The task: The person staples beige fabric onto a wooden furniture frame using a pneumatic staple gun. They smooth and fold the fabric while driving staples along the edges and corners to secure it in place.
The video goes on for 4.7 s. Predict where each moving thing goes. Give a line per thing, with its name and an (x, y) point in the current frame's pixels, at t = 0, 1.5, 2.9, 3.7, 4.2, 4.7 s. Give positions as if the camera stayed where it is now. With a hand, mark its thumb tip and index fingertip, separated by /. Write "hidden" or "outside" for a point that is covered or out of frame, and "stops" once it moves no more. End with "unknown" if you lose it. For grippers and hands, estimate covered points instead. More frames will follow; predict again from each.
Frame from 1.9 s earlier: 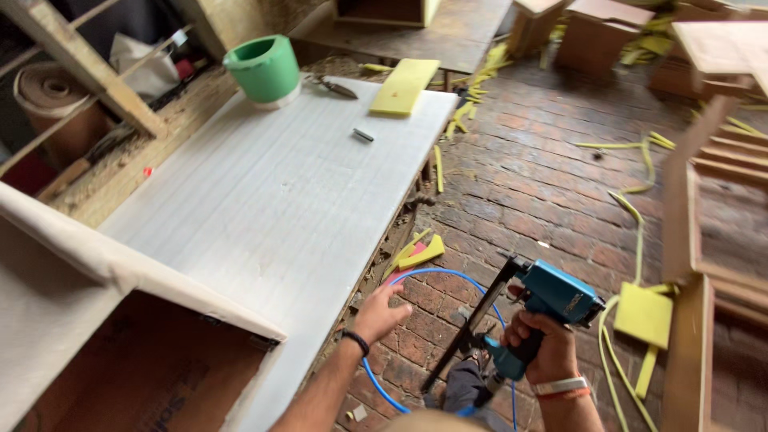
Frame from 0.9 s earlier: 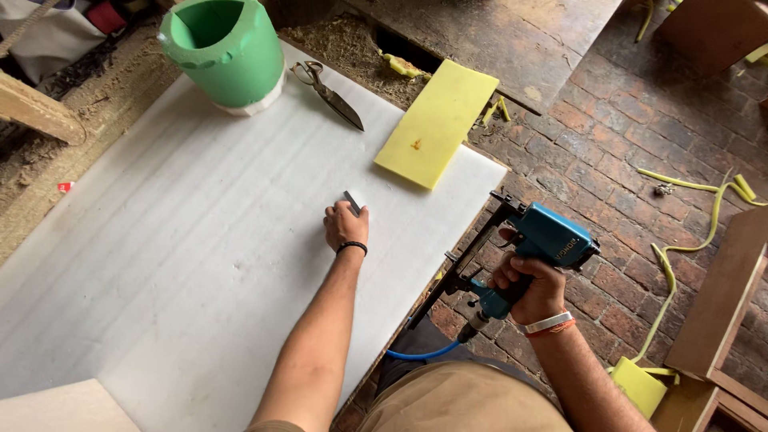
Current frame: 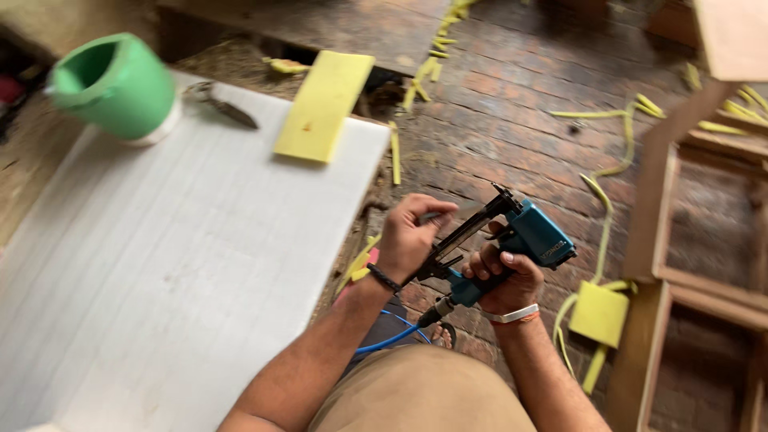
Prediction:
blue pneumatic staple gun: (504, 246) outside outside outside hidden hidden
blue air hose: (382, 343) outside outside outside outside outside
left hand: (452, 217)/(453, 208) outside outside outside outside outside
right hand: (508, 257)/(494, 227) outside outside outside unknown

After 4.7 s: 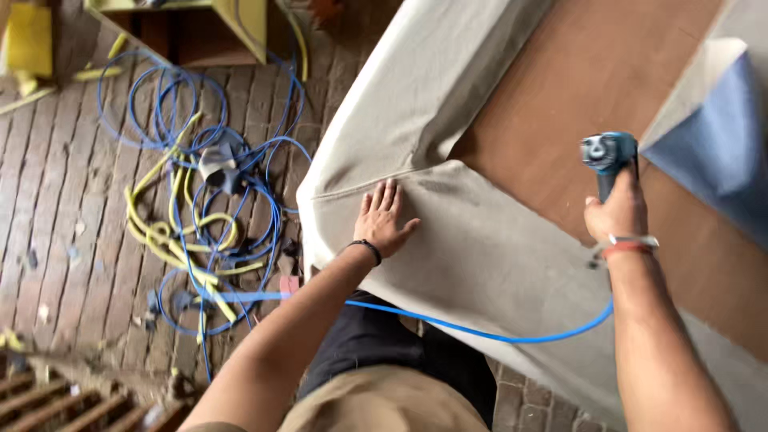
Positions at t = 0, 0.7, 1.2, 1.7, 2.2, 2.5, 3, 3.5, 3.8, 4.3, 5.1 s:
blue pneumatic staple gun: (610, 168) (574, 161) (574, 161) (576, 163) (490, 171) (480, 175) (500, 173) (551, 177) stops
blue air hose: (468, 331) (427, 336) (427, 336) (427, 336) (437, 357) (433, 358) (436, 359) (437, 338) stops
beige upholstery fabric: (438, 222) (420, 218) (425, 216) (432, 228) (432, 228) (432, 228) (432, 228) (432, 228) (421, 228) (419, 226) (419, 233)
left hand: (416, 218)/(394, 180) (417, 215)/(408, 179) (430, 213)/(421, 173) (435, 212)/(428, 174) (442, 209)/(433, 170) (445, 208)/(434, 170) (444, 208)/(434, 172) (441, 202)/(433, 169) (450, 218)/(418, 188) (456, 210)/(431, 183) (450, 230)/(451, 197)
right hand: (584, 193)/(623, 152) (421, 170)/(436, 168) (427, 168)/(437, 171) (543, 189)/(594, 155) (477, 180)/(492, 177) (469, 185)/(485, 175) (485, 178)/(511, 177) (481, 198)/(483, 170) (445, 186)/(453, 176) (447, 178)/(457, 180) (449, 177)/(459, 178)

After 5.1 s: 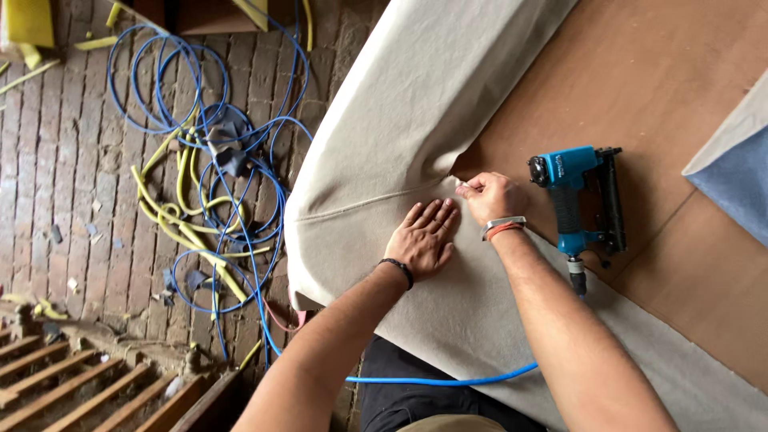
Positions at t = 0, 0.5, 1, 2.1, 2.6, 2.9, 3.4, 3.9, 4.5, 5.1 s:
blue pneumatic staple gun: (578, 194) (579, 189) (499, 208) (686, 230) (676, 245) (676, 245) (676, 245) (633, 217) (469, 225) (532, 257)
blue air hose: (414, 380) (417, 384) (432, 415) (510, 409) (516, 416) (516, 416) (516, 416) outside (557, 431) outside
left hand: (452, 244)/(455, 205) (461, 241)/(460, 201) (468, 241)/(464, 200) (463, 232)/(428, 202) (452, 233)/(420, 205) (450, 217)/(412, 195) (464, 226)/(426, 209) (458, 221)/(419, 203) (470, 220)/(427, 201) (514, 242)/(466, 222)
right hand: (453, 182)/(466, 183) (553, 209)/(597, 167) (499, 218)/(514, 212) (650, 226)/(716, 185) (503, 235)/(516, 231) (485, 214)/(501, 207) (586, 210)/(593, 210) (592, 204)/(621, 186) (480, 204)/(483, 187) (541, 240)/(545, 224)

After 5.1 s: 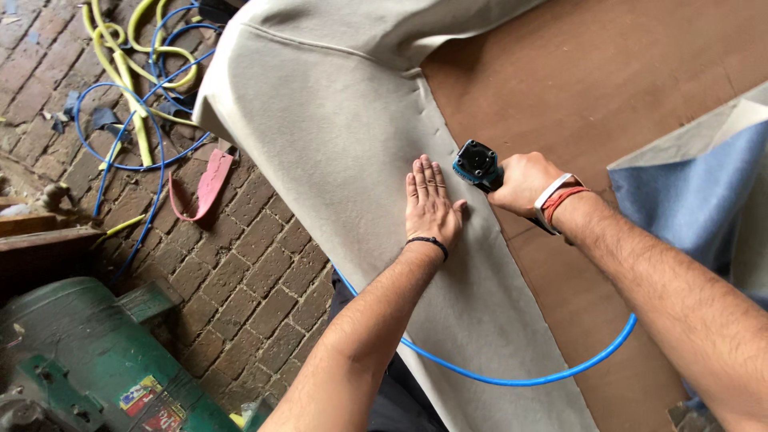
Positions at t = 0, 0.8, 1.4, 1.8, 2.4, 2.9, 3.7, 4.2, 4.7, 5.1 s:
blue pneumatic staple gun: (490, 172) (565, 206) (598, 250) (598, 250) (598, 250) (598, 250) (528, 269) (561, 305) (629, 290) (616, 282)
blue air hose: (480, 374) (484, 411) (439, 407) (439, 407) (439, 407) (439, 407) outside outside outside outside
beige upholstery fabric: (372, 144) (372, 144) (354, 158) (343, 152) (350, 184) (363, 187) (388, 199) stops
left hand: (467, 195)/(433, 157) (485, 222)/(454, 181) (472, 228)/(442, 189) (470, 224)/(440, 185) (476, 251)/(439, 221) (488, 267)/(454, 237) (498, 269)/(466, 237) (511, 276)/(468, 239) (507, 275)/(465, 240) (505, 292)/(473, 258)
right hand: (493, 195)/(503, 187) (546, 217)/(574, 194) (493, 269)/(508, 271) (495, 266)/(506, 263) (483, 255)/(499, 259) (487, 252)/(504, 253) (518, 261)/(522, 248) (548, 296)/(557, 289) (595, 294)/(640, 252) (576, 286)/(614, 250)

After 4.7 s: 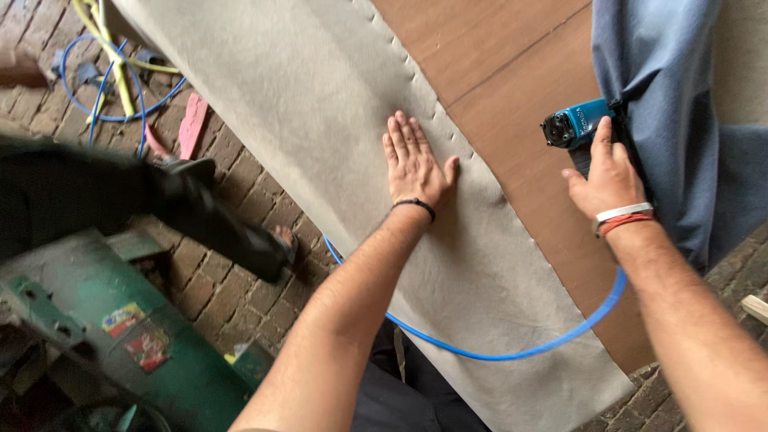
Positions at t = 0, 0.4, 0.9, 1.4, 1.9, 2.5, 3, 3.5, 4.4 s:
blue pneumatic staple gun: (588, 142) (575, 138) (577, 135) (561, 122) (482, 50) (482, 50) (482, 50) (469, 33) (509, 133)
blue air hose: (480, 356) (477, 353) (467, 350) (487, 329) (339, 235) (315, 189) (315, 189) (315, 189) (549, 288)
beige upholstery fabric: (366, 138) (366, 138) (366, 138) (366, 138) (366, 138) (395, 207) (392, 217) (409, 205) (409, 205)
left hand: (456, 153)/(407, 115) (456, 173)/(416, 135) (460, 173)/(419, 134) (474, 302)/(458, 269) (417, 245)/(414, 236) (428, 155)/(396, 124) (457, 191)/(420, 166) (465, 192)/(428, 167) (468, 185)/(431, 161)
right hand: (562, 173)/(609, 112) (543, 170)/(581, 117) (548, 165)/(585, 112) (533, 151)/(571, 93) (471, 99)/(473, 88) (479, 180)/(486, 171) (466, 189)/(469, 167) (422, 27)/outside (503, 146)/(512, 128)

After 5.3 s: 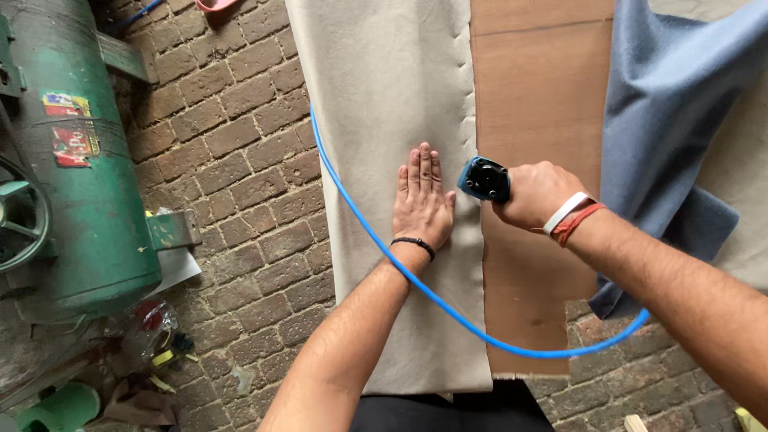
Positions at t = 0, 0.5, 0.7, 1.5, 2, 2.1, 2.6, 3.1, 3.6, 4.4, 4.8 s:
blue pneumatic staple gun: (498, 186) (539, 158) (580, 134) (510, 241) (482, 267) (485, 272) (574, 183) (532, 204) stops
blue air hose: (462, 322) (429, 348) (378, 315) (438, 364) (449, 377) (450, 377) (359, 315) (342, 246) stops
beige upholstery fabric: (398, 144) (398, 144) (398, 144) (398, 144) (398, 144) (398, 144) (398, 144) (398, 144) (387, 206) stops
left hand: (453, 194)/(431, 152) (442, 190)/(428, 147) (425, 192)/(411, 149) (455, 259)/(436, 220) (448, 260)/(437, 220) (450, 256)/(437, 217) (441, 245)/(422, 209) (429, 247)/(413, 211) (439, 265)/(427, 225) (457, 340)/(435, 299) (450, 359)/(440, 320)
right hand: (499, 194)/(511, 193) (523, 174)/(543, 137) (575, 116)/(573, 123) (503, 256)/(510, 248) (495, 284)/(508, 283) (498, 291)/(508, 289) (565, 160)/(553, 177) (490, 366)/(490, 364) (460, 346)/(464, 369) (459, 350)/(454, 357) (457, 342)/(456, 356)

